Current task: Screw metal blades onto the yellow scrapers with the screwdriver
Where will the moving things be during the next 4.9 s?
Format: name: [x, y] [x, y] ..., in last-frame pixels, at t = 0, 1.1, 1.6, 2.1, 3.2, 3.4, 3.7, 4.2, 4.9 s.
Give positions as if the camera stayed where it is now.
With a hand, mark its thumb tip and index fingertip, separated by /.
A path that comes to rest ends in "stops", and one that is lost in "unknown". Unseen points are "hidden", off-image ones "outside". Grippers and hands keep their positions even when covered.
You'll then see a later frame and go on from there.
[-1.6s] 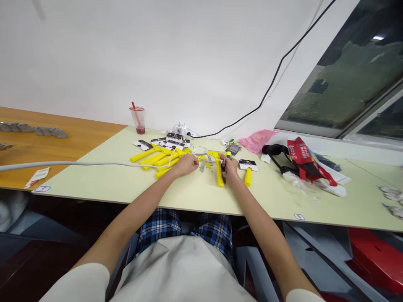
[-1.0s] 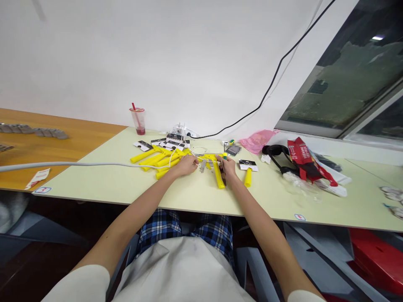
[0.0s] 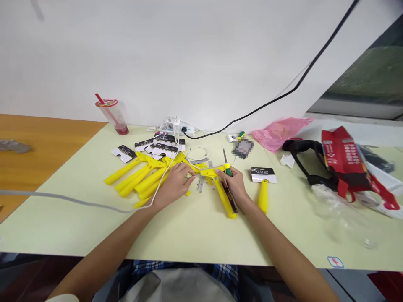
green and yellow screwdriver: [227, 168] [219, 175] stops
yellow scraper: [221, 192] [214, 197] [215, 195] stops
black and white cardboard sleeve: [231, 200] [226, 206] [228, 205] stops
left hand: [193, 176]/[194, 178] [197, 180]/[199, 180] [203, 179]/[203, 178] [200, 182]/[198, 179] [200, 168]/[201, 170] [200, 169]/[201, 171] [198, 163]/[198, 166] [183, 170]/[184, 173] [186, 169]/[182, 174]
right hand: [214, 169]/[221, 173] [206, 179]/[211, 181] [208, 176]/[212, 178] [207, 178]/[211, 180] [208, 176]/[212, 178] stops

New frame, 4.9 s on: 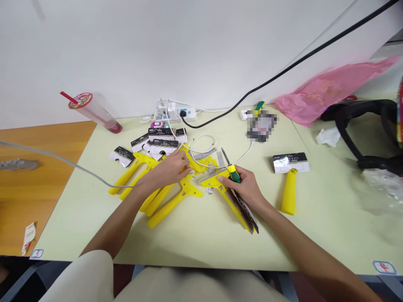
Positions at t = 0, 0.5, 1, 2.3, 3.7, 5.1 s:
left hand: [190, 168]/[187, 173] [191, 171]/[191, 174] [201, 167]/[199, 168] [221, 175]/[220, 175] [218, 174]/[219, 177] [221, 170]/[225, 172]

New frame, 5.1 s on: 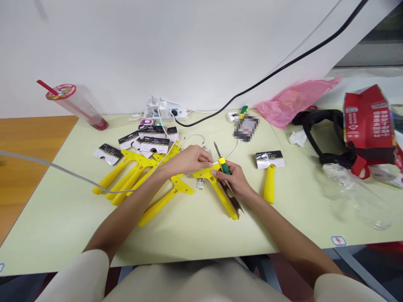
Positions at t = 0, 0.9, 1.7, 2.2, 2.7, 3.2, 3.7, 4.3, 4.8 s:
green and yellow screwdriver: [223, 164] [231, 160] [245, 155] [245, 156] [243, 159] [242, 160] [231, 165] [254, 161] [237, 169]
yellow scraper: [218, 190] [219, 181] [226, 176] [221, 172] [216, 164] [176, 171] [180, 182] [184, 183] [185, 183]
black and white cardboard sleeve: [232, 198] [234, 195] [239, 193] [239, 192] [243, 197] [240, 186] [234, 186] stops
left hand: [212, 165]/[215, 167] [211, 160]/[212, 157] [219, 168]/[227, 157] [220, 178]/[227, 156] [212, 173]/[226, 153] [183, 173]/[183, 145] [185, 187]/[183, 156] [190, 185]/[187, 160] [191, 185]/[188, 161]
right hand: [211, 172]/[216, 171] [216, 165]/[220, 166] [229, 155]/[233, 161] [230, 157]/[234, 161] [228, 164]/[233, 166] [231, 163]/[238, 168] [230, 167]/[229, 166] [256, 158]/[264, 152] [231, 173]/[242, 154]

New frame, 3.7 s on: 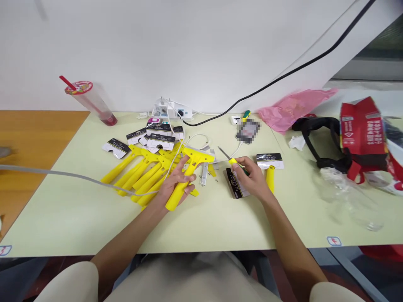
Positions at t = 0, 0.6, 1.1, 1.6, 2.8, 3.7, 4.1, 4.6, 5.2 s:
green and yellow screwdriver: [234, 163] [255, 159] [239, 166] [238, 167] [234, 149] [230, 151] [229, 151] [222, 153] [207, 138]
yellow scraper: [185, 176] [189, 178] [189, 178] [190, 178] [194, 183] [194, 185] [195, 185] [195, 185] [191, 182]
left hand: [190, 180]/[189, 152] [194, 179]/[191, 157] [195, 179]/[193, 158] [196, 179]/[194, 158] [199, 184]/[200, 164] [200, 187]/[202, 169] [200, 187]/[202, 169] [201, 188]/[203, 169] [195, 184]/[197, 162]
right hand: [233, 164]/[232, 165] [258, 156]/[265, 152] [234, 170]/[244, 153] [233, 172]/[242, 154] [228, 154]/[246, 131] [225, 154]/[240, 134] [225, 155]/[239, 134] [217, 158]/[224, 137] [195, 148]/[202, 136]

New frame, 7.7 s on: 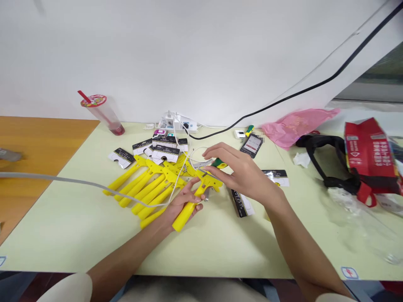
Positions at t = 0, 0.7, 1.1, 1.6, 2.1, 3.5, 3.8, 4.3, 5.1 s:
green and yellow screwdriver: [215, 164] [212, 165] [209, 161] [211, 167] [216, 166] [212, 164] [211, 171] [216, 169] [221, 169]
yellow scraper: [195, 199] [192, 199] [190, 193] [186, 194] [189, 199] [189, 193] [187, 195] [190, 196] [190, 196]
left hand: [201, 201]/[199, 178] [199, 200]/[197, 175] [196, 193]/[192, 171] [192, 191]/[188, 169] [196, 195]/[192, 174] [197, 194]/[192, 172] [195, 193]/[191, 170] [198, 197]/[195, 174] [199, 196]/[195, 174]
right hand: [209, 169]/[202, 161] [208, 172]/[192, 157] [206, 168]/[196, 147] [204, 170]/[199, 161] [207, 170]/[203, 160] [212, 172]/[197, 160] [210, 175]/[201, 172] [205, 181]/[209, 163] [204, 175]/[219, 166]

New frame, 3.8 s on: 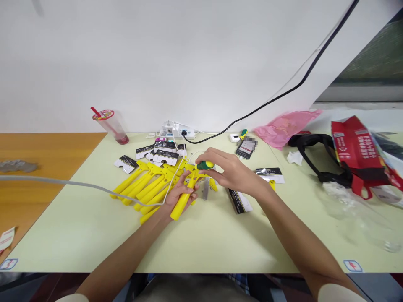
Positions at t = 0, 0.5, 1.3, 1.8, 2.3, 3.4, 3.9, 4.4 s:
green and yellow screwdriver: [204, 165] [208, 163] [213, 164] [214, 170] [214, 170] [206, 167] [212, 164] [225, 164]
right hand: [204, 169]/[195, 166] [199, 174]/[202, 159] [198, 169]/[212, 162] [200, 176]/[213, 170] [202, 175]/[214, 169] [204, 169]/[201, 170] [202, 169]/[207, 165] [209, 168]/[218, 165]

